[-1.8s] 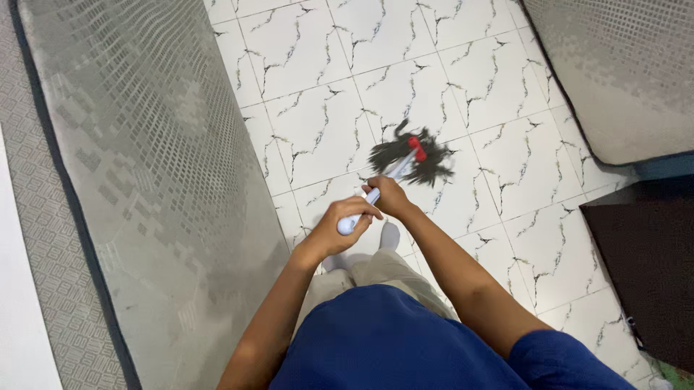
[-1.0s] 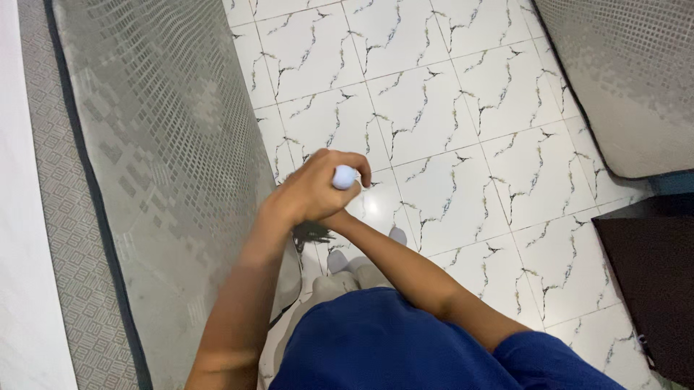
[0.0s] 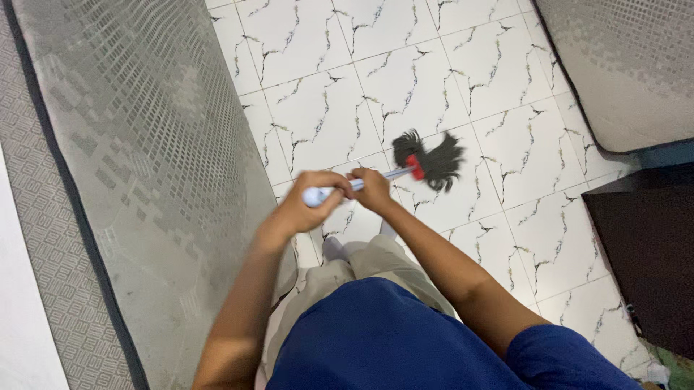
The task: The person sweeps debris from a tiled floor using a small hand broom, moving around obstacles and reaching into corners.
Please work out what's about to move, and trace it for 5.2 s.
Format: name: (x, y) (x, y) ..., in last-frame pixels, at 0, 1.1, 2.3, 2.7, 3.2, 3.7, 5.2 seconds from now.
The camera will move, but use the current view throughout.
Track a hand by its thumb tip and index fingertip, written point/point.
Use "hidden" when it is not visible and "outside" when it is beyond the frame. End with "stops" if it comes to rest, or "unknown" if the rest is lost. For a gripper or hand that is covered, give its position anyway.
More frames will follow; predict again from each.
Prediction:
string mop with pale blue handle and dark strands: (387, 177) (440, 218) (386, 290) (442, 235) (387, 277) (390, 297) (416, 320)
left hand: (340, 194)/(348, 195) (448, 270)/(455, 268) (443, 331)/(449, 325) (435, 293)/(441, 289) (396, 307)/(395, 305) (449, 330)/(454, 321) (477, 360)/(484, 356)
right hand: (343, 188)/(352, 184) (406, 224)/(413, 221) (360, 279)/(357, 270) (404, 235)/(414, 238) (338, 264)/(341, 255) (355, 283)/(344, 279) (377, 299)/(380, 295)

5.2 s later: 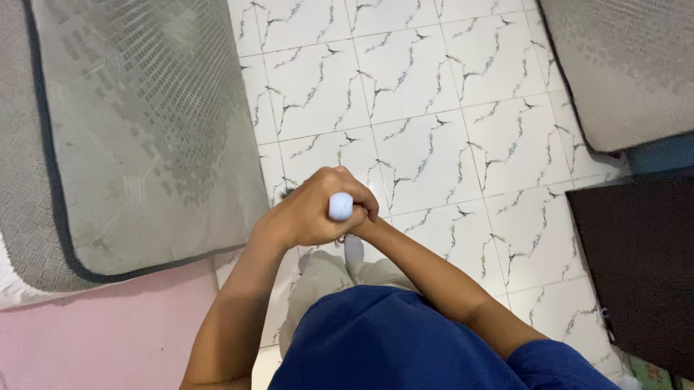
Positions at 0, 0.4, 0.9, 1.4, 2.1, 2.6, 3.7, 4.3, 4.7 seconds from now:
string mop with pale blue handle and dark strands: (331, 208) (410, 200) (317, 253) (272, 301) (373, 268) (277, 311) (342, 274) (270, 317) (360, 275)
left hand: (359, 213)/(369, 215) (376, 235)/(385, 235) (268, 293)/(276, 292) (285, 354)/(293, 348) (326, 332)/(333, 331) (276, 345)/(284, 339) (287, 329)/(296, 326) (279, 374)/(292, 373) (310, 323)/(323, 321)
right hand: (309, 205)/(315, 205) (378, 205)/(386, 213) (286, 247)/(294, 241) (264, 281)/(263, 271) (346, 262)/(354, 268) (244, 290)/(238, 278) (310, 264)/(326, 264) (264, 291)/(268, 279) (335, 263)/(339, 262)

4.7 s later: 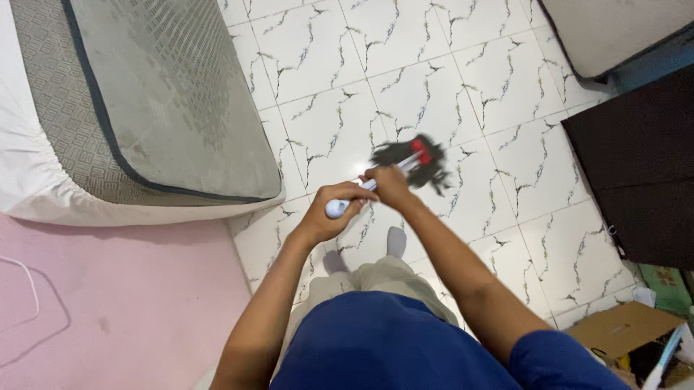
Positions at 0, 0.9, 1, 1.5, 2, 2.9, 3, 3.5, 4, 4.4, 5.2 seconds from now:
string mop with pale blue handle and dark strands: (394, 171) (306, 208) (266, 223) (253, 256) (405, 220) (197, 321) (186, 327) (171, 347) (165, 329) (254, 310) (227, 307)
left hand: (359, 202)/(372, 197) (253, 194)/(262, 223) (226, 205)/(229, 237) (281, 251)/(267, 268) (398, 257)/(405, 244) (194, 369)/(201, 358) (175, 379)/(186, 367) outside outside (194, 388)/(204, 387) (186, 354)/(201, 346)
right hand: (363, 180)/(366, 180) (287, 212)/(289, 212) (252, 228)/(253, 229) (243, 261)/(244, 259) (378, 232)/(376, 227) (193, 311)/(193, 316) (186, 310)/(180, 315) (164, 328)/(170, 325) (166, 314)/(189, 315) (239, 299)/(245, 294) (216, 292)/(211, 280)

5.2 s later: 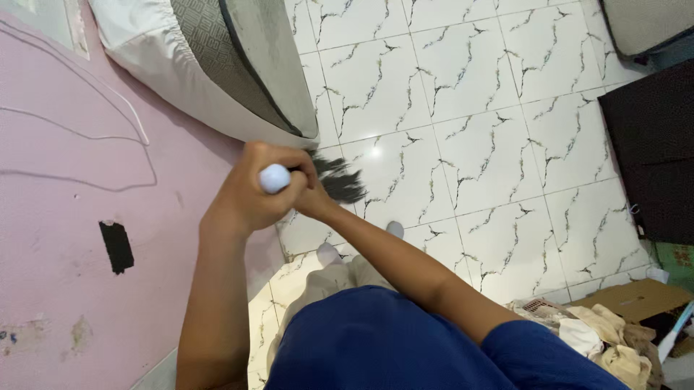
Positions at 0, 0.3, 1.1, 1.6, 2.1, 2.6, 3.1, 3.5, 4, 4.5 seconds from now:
string mop with pale blue handle and dark strands: (305, 183) (321, 171) (441, 135) (395, 155) (469, 150) (430, 169) (343, 218) (407, 231) (429, 219) (341, 244)
left hand: (300, 180)/(309, 180) (361, 173)/(367, 172) (425, 142)/(431, 146) (469, 149)/(463, 150) (511, 163)/(518, 166) (409, 186)/(415, 188) (392, 235)/(392, 232) (422, 273)/(436, 270) (395, 256)/(403, 258) (387, 264)/(392, 258)
right hand: (277, 189)/(272, 178) (292, 181)/(285, 175) (390, 152)/(398, 148) (355, 172)/(350, 159) (430, 164)/(433, 159) (382, 176)/(382, 173) (304, 225)/(298, 213) (378, 230)/(377, 221) (383, 213)/(388, 215) (298, 247)/(295, 224)

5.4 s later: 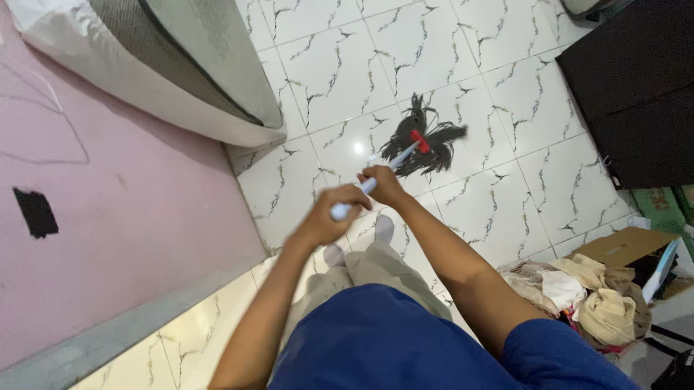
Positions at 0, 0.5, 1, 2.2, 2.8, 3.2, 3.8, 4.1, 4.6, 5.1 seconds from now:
string mop with pale blue handle and dark strands: (389, 168) (293, 219) (390, 226) (346, 281) (447, 234) (383, 266) (360, 281) (418, 246) (410, 234) (346, 269)
left hand: (359, 209)/(368, 207) (328, 214)/(328, 210) (410, 263)/(422, 258) (399, 312)/(399, 304) (427, 280)/(434, 279) (373, 307)/(379, 306) (418, 320)/(422, 312) (435, 285)/(441, 285) (393, 274)/(399, 273) (407, 295)/(408, 285)
right hand: (358, 178)/(368, 182) (271, 212)/(257, 200) (362, 220)/(365, 222) (324, 281)/(314, 273) (402, 231)/(411, 233) (345, 259)/(344, 256) (338, 277)/(335, 274) (388, 234)/(396, 238) (365, 236)/(367, 231) (322, 258)/(310, 253)

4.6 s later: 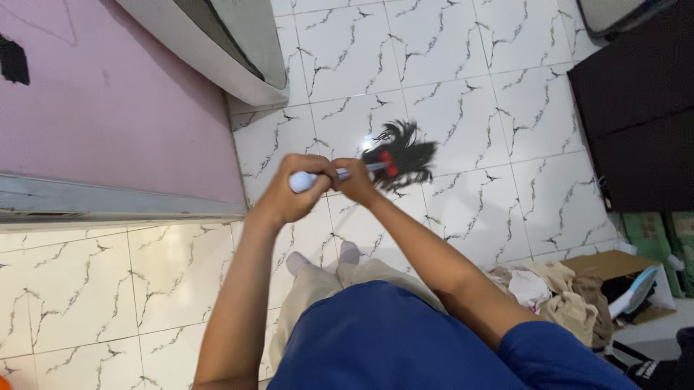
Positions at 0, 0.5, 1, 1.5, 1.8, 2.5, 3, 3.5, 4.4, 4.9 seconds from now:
string mop with pale blue handle and dark strands: (363, 169) (292, 186) (374, 180) (354, 183) (284, 201) (356, 205) (358, 198) (279, 200) (381, 227) (247, 277)
left hand: (326, 180)/(334, 185) (330, 193)/(337, 190) (373, 197)/(379, 189) (307, 197)/(317, 194) (285, 201)/(286, 195) (342, 228)/(350, 224) (312, 214)/(321, 215) (324, 236)/(333, 231) (332, 281)/(341, 281) (229, 336)/(238, 322)
right hand: (328, 178)/(330, 174) (280, 188)/(269, 183) (359, 183)/(360, 180) (319, 185)/(319, 182) (253, 202)/(250, 190) (340, 209)/(340, 204) (323, 198)/(327, 197) (268, 197)/(281, 206) (352, 221)/(362, 231) (227, 263)/(218, 254)

